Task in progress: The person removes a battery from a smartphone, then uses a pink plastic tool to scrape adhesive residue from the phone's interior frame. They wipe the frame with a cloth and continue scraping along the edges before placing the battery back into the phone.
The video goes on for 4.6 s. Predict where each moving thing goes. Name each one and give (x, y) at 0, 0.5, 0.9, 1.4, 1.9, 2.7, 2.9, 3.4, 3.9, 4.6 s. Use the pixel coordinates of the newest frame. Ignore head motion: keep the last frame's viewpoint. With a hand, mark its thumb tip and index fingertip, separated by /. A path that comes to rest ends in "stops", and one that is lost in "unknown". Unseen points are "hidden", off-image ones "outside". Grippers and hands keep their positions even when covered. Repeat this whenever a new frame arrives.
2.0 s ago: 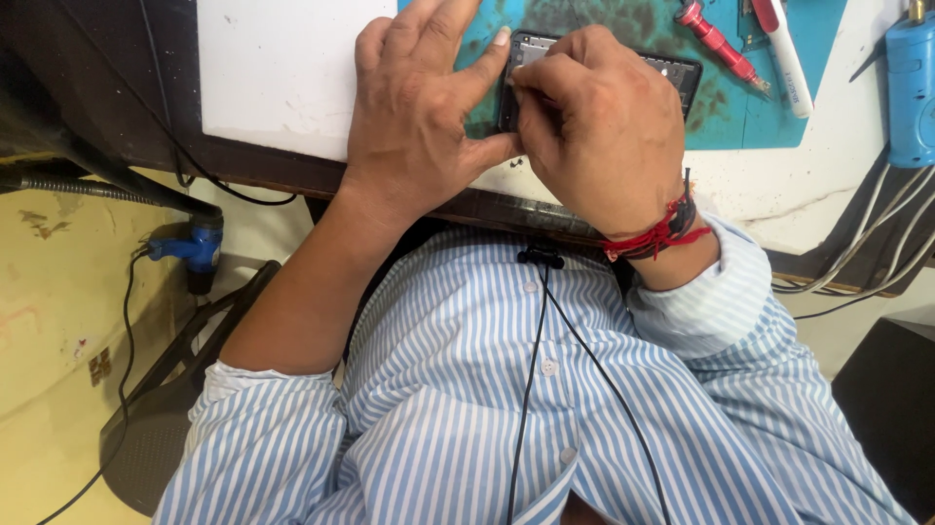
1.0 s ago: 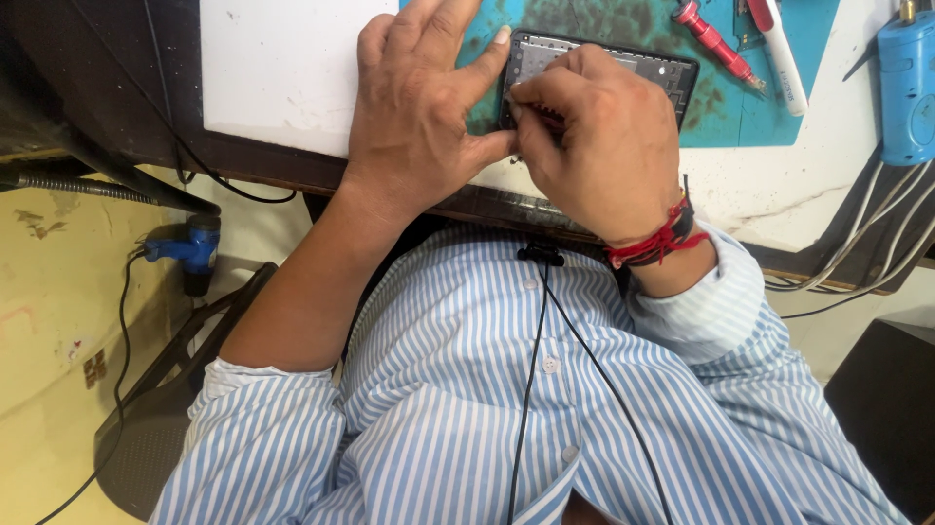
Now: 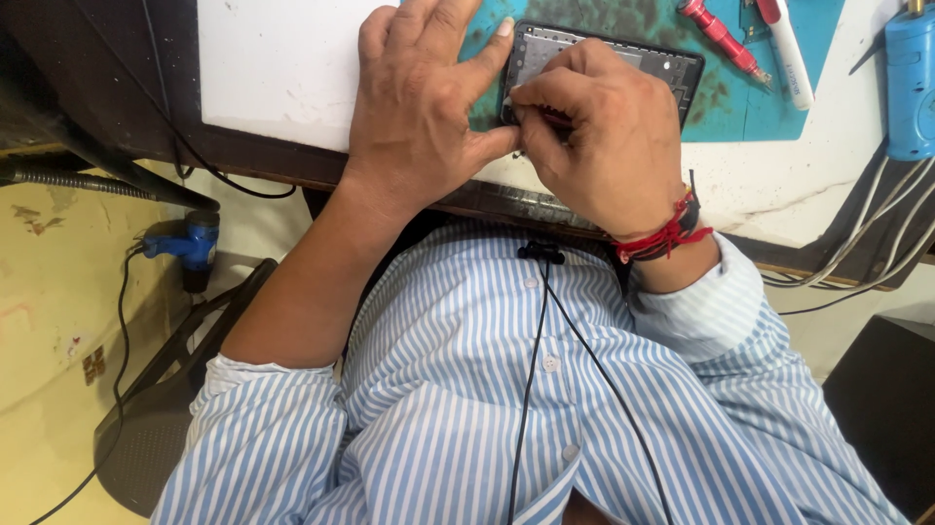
black smartphone frame: (602, 82) (593, 92) (625, 78) (649, 67) (625, 169) (747, 331) (657, 202) (643, 195) (584, 228) (563, 149)
pink plastic scraper tool: (555, 115) (656, 93) (716, 94) (732, 162) (765, 208) (856, 390) (796, 267) (775, 260) (713, 254) (646, 91)
left hand: (511, 133)/(496, 40) (531, 153)/(493, 41) (461, 90)/(451, 2) (453, 90)/(453, 15) (550, 273)/(531, 50) (611, 393)/(648, 201) (580, 292)/(593, 103) (565, 271)/(563, 94) (502, 53)/(622, 142) (510, 106)/(596, 125)
right hand: (530, 112)/(525, 99) (580, 160)/(621, 58) (653, 132)/(644, 85) (707, 74)/(659, 80) (629, 235)/(712, 145) (681, 291)/(788, 212) (657, 272)/(765, 195) (641, 266)/(742, 189) (622, 254)/(678, 192) (610, 73)/(613, 52)

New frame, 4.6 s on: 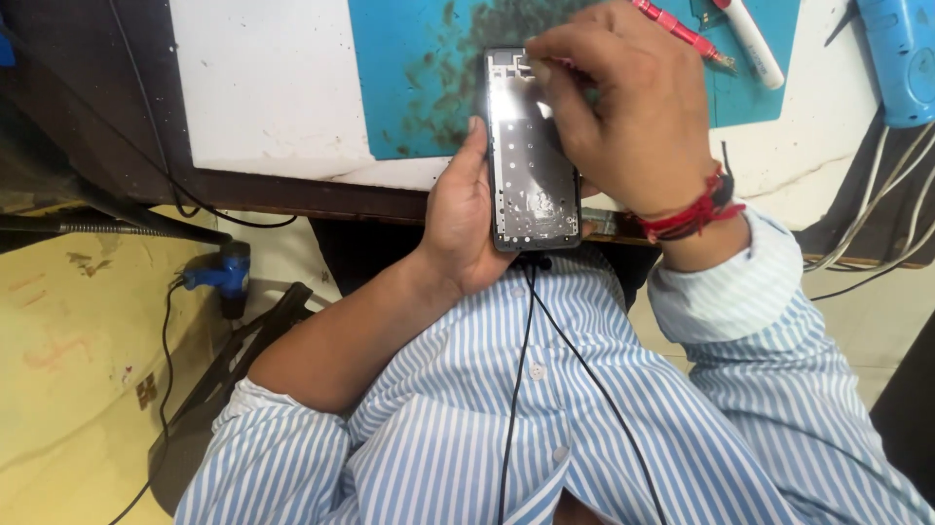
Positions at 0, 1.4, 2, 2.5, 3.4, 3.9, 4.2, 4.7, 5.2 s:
pink plastic scraper tool: (587, 83) (545, 72) hidden hidden hidden hidden hidden hidden hidden
left hand: (474, 114)/(562, 121) (477, 118)/(567, 121) (479, 119)/(549, 116) (478, 118)/(546, 126) (479, 116)/(552, 122) (478, 108)/(570, 111) (485, 106)/(576, 113) (485, 102)/(580, 114) (415, 97)/(575, 122)
right hand: (550, 71)/(547, 51) (520, 74)/(509, 62) (521, 116)/(514, 102) (519, 170)/(506, 148) (522, 207)/(504, 185) (516, 241)/(496, 223) (522, 246)/(499, 231) (519, 248)/(497, 232) (513, 215)/(498, 198)

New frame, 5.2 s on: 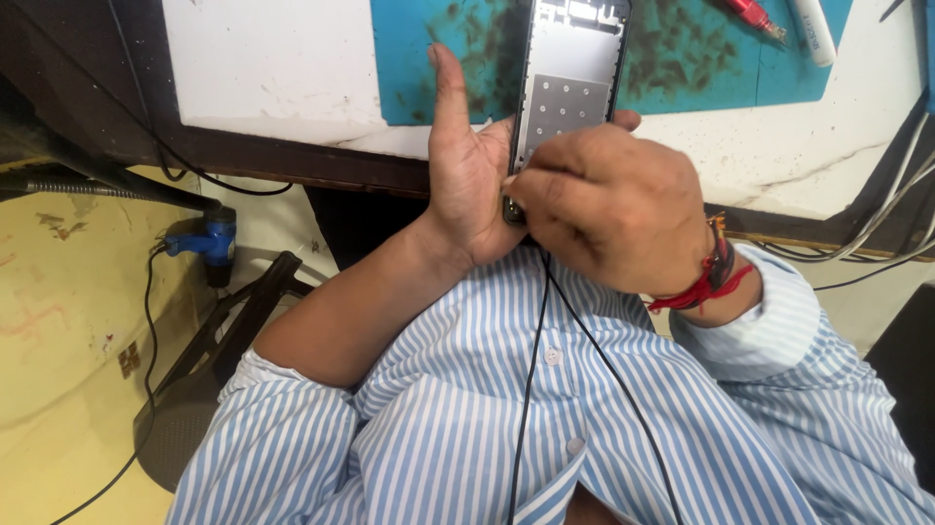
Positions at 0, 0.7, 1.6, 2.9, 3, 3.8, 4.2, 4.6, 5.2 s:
black smartphone frame: (567, 105) (563, 111) (555, 114) (557, 126) (557, 127) (557, 126) (561, 127) (564, 124) (571, 126)
pink plastic scraper tool: hidden (596, 9) (583, 15) (580, 28) (581, 29) hidden hidden hidden hidden
left hand: (429, 59)/(604, 95) (440, 58)/(605, 95) (447, 58)/(611, 95) (454, 58)/(609, 95) (455, 58)/(609, 95) (439, 63)/(586, 95) (439, 66)/(586, 107) (437, 67)/(605, 88) (443, 58)/(613, 99)
right hand: (534, 196)/(519, 177) (574, 2)/outside (571, 18)/outside (573, 38)/(555, 18) (573, 41)/(553, 21) (547, 137)/(539, 117) (543, 171)/(533, 149) (536, 201)/(525, 182) (531, 235)/(514, 220)

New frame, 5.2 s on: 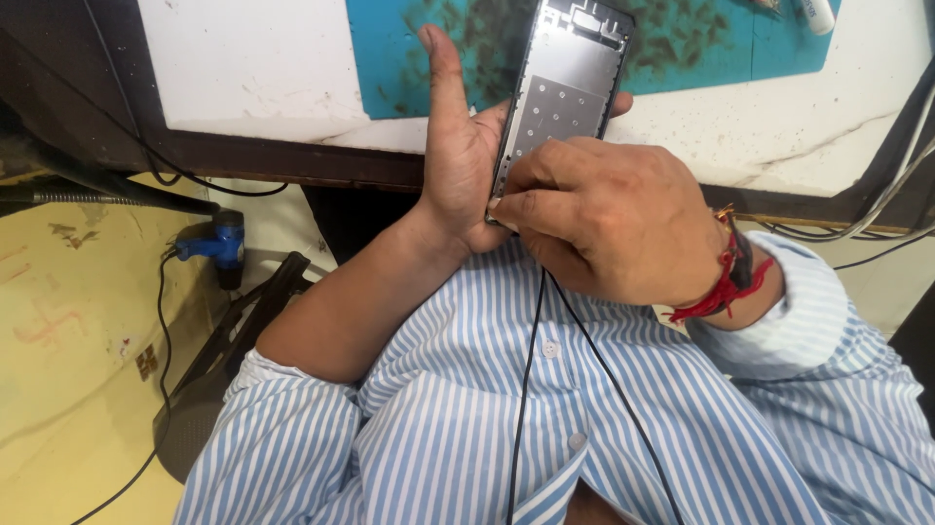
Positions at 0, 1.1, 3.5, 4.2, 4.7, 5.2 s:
black smartphone frame: (560, 114) (559, 109) (552, 4) (558, 10) (561, 8) outside
pink plastic scraper tool: hidden hidden hidden hidden (511, 42) (482, 75)
left hand: (424, 50)/(603, 84) (404, 53)/(603, 72) (493, 87)/outside (486, 86)/outside (491, 90)/outside (442, 77)/(422, 70)
right hand: (522, 228)/(503, 213) (520, 188)/(509, 165) outside (495, 38)/(474, 27) (494, 50)/(485, 40) (467, 88)/(460, 55)

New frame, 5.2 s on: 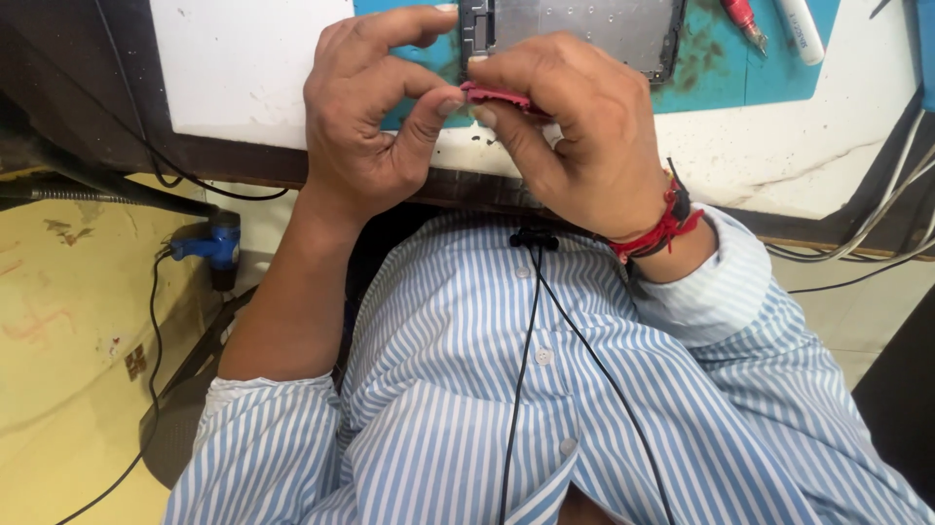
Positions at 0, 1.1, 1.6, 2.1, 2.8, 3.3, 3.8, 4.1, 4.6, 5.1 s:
black smartphone frame: (570, 28) (570, 32) (572, 32) (573, 35) (576, 35) (573, 39) (577, 43) (582, 54) stops
pink plastic scraper tool: (505, 99) hidden hidden hidden hidden hidden (527, 56) (529, 41) hidden hidden
left hand: (464, 99)/(442, 89) (500, 105)/outside (504, 105)/outside (502, 109)/outside (501, 108)/(463, 6) (500, 105)/(461, 8) (502, 109)/(462, 12) (496, 107)/(465, 21) (508, 119)/(461, 35) (511, 125)/(463, 25)
right hand: (489, 111)/(485, 80) (513, 6)/outside unknown

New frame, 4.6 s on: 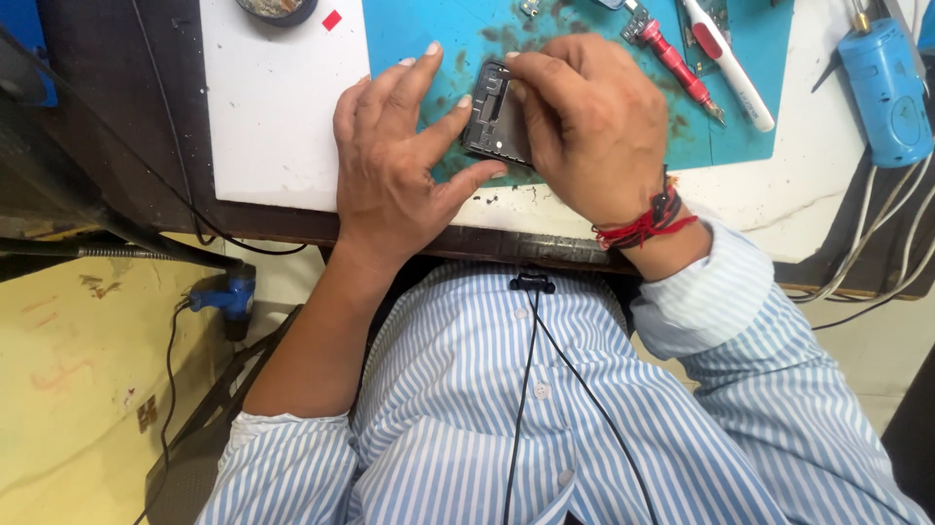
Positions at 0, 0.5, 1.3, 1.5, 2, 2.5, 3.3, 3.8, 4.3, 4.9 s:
black smartphone frame: (567, 131) (562, 129) (563, 128) (565, 126) (568, 129) (568, 129) (515, 99) (519, 108) stops
pink plastic scraper tool: hidden hidden hidden hidden hidden (610, 112) (594, 162) (528, 151) (528, 153) hidden
left hand: (504, 177)/(463, 109) (507, 182)/(465, 101) (504, 175)/(471, 102) (506, 175)/(471, 103) (495, 173)/(476, 104) (503, 176)/(473, 96) (502, 177)/(431, 87) (483, 186)/(472, 116) stops
right hand: (529, 87)/(521, 66) (522, 75)/(517, 66) (514, 80)/(504, 71) (516, 91)/(505, 77) (505, 151)/(490, 135) (537, 155)/(518, 134) (561, 145)/(566, 131) (500, 143)/(495, 129) (503, 141)/(498, 124) (496, 148)/(492, 135)

